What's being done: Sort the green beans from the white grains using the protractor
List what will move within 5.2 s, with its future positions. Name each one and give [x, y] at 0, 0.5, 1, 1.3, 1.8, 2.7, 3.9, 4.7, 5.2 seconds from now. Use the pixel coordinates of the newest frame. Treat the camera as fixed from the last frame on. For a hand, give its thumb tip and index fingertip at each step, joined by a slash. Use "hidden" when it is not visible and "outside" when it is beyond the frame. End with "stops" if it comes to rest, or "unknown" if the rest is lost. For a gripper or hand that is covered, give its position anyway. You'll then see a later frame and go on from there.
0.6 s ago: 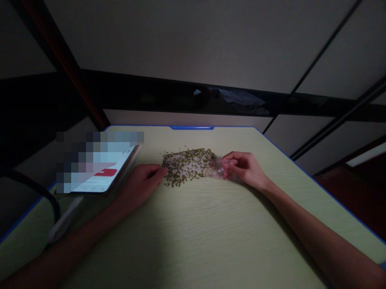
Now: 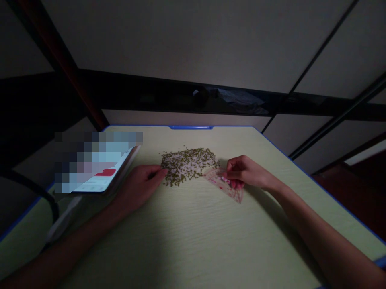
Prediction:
clear pink protractor: [226, 184] [232, 178] [228, 176] [223, 181] [212, 176] [207, 186] [200, 196] [199, 200] [202, 186]
right hand: [223, 178]/[230, 178] [230, 173]/[235, 173] [228, 172]/[232, 172] [221, 176]/[225, 176] [212, 170]/[212, 173] [208, 182]/[211, 183] [198, 191]/[201, 194] [197, 191]/[201, 193] [203, 179]/[206, 182]

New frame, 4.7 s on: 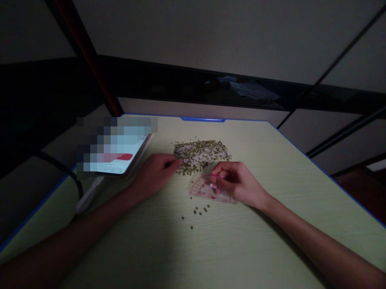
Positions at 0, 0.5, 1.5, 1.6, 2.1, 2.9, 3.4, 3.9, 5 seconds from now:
clear pink protractor: [211, 189] [214, 176] [195, 202] [193, 212] [190, 276] outside outside outside [226, 182]
small bunch of green beans: [198, 212] [198, 212] [196, 219] [194, 227] outside outside outside hidden hidden
right hand: [210, 181]/[213, 183] [215, 169]/[218, 173] [197, 195]/[198, 197] [196, 204]/[197, 205] [195, 262]/[193, 259] [190, 281]/[188, 278] [192, 283]/[190, 279] outside [228, 172]/[234, 180]

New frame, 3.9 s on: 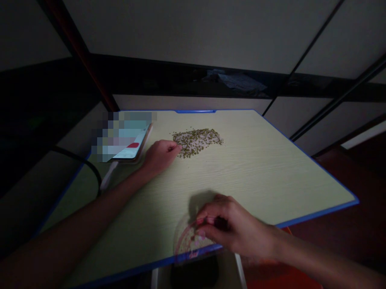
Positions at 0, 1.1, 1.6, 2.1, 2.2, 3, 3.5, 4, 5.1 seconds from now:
clear pink protractor: [196, 241] [219, 161] [235, 131] [239, 134] [237, 135] [234, 138] [233, 137] [231, 139] [230, 139]
right hand: [198, 233]/[195, 234] [220, 152]/[225, 158] [236, 123]/[242, 128] [241, 126]/[241, 129] [239, 128]/[239, 131] [234, 131]/[234, 136] [234, 131]/[234, 134] [233, 132]/[233, 136] [231, 133]/[229, 136]

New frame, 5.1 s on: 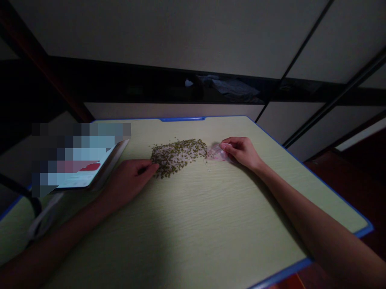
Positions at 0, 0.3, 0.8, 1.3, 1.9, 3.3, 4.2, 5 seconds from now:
clear pink protractor: [220, 153] [218, 155] [219, 154] [215, 153] [215, 172] [266, 255] [272, 256] [254, 192]
right hand: [220, 146]/[219, 149] [220, 149]/[219, 152] [220, 149]/[220, 152] [215, 146]/[215, 150] [211, 164]/[212, 169] [260, 242]/[254, 243] [267, 242]/[260, 237] [261, 180]/[262, 184]

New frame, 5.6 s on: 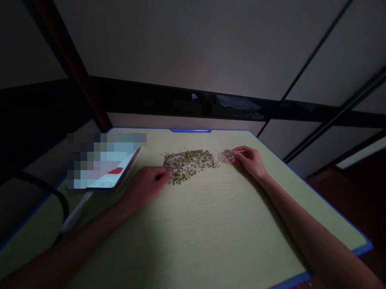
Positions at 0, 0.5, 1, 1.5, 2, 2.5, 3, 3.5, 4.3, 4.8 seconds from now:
clear pink protractor: [228, 157] [216, 163] [195, 177] [205, 172] [237, 152] [235, 166] [230, 169] [229, 166] [229, 174] [231, 178]
right hand: [231, 151]/[233, 153] [221, 157]/[221, 160] [198, 171]/[197, 173] [208, 163]/[206, 164] [238, 152]/[238, 147] [235, 165]/[231, 159] [231, 170]/[228, 164] [230, 167]/[227, 161] [228, 174]/[229, 169] [227, 178]/[233, 173]

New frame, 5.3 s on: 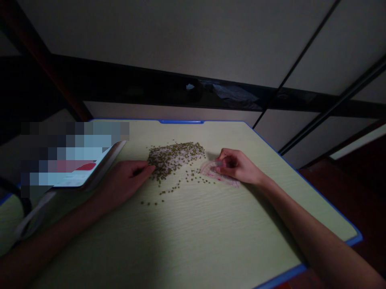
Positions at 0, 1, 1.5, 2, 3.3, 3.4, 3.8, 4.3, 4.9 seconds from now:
clear pink protractor: [219, 173] [220, 169] [216, 167] [220, 170] [213, 169] [213, 169] [215, 165] [214, 166] [213, 169]
right hand: [214, 171]/[221, 167] [215, 166]/[222, 162] [213, 165]/[217, 162] [215, 170]/[218, 165] [209, 167]/[214, 164] [210, 167]/[214, 163] [212, 164]/[216, 160] [209, 165]/[213, 161] [208, 167]/[210, 163]

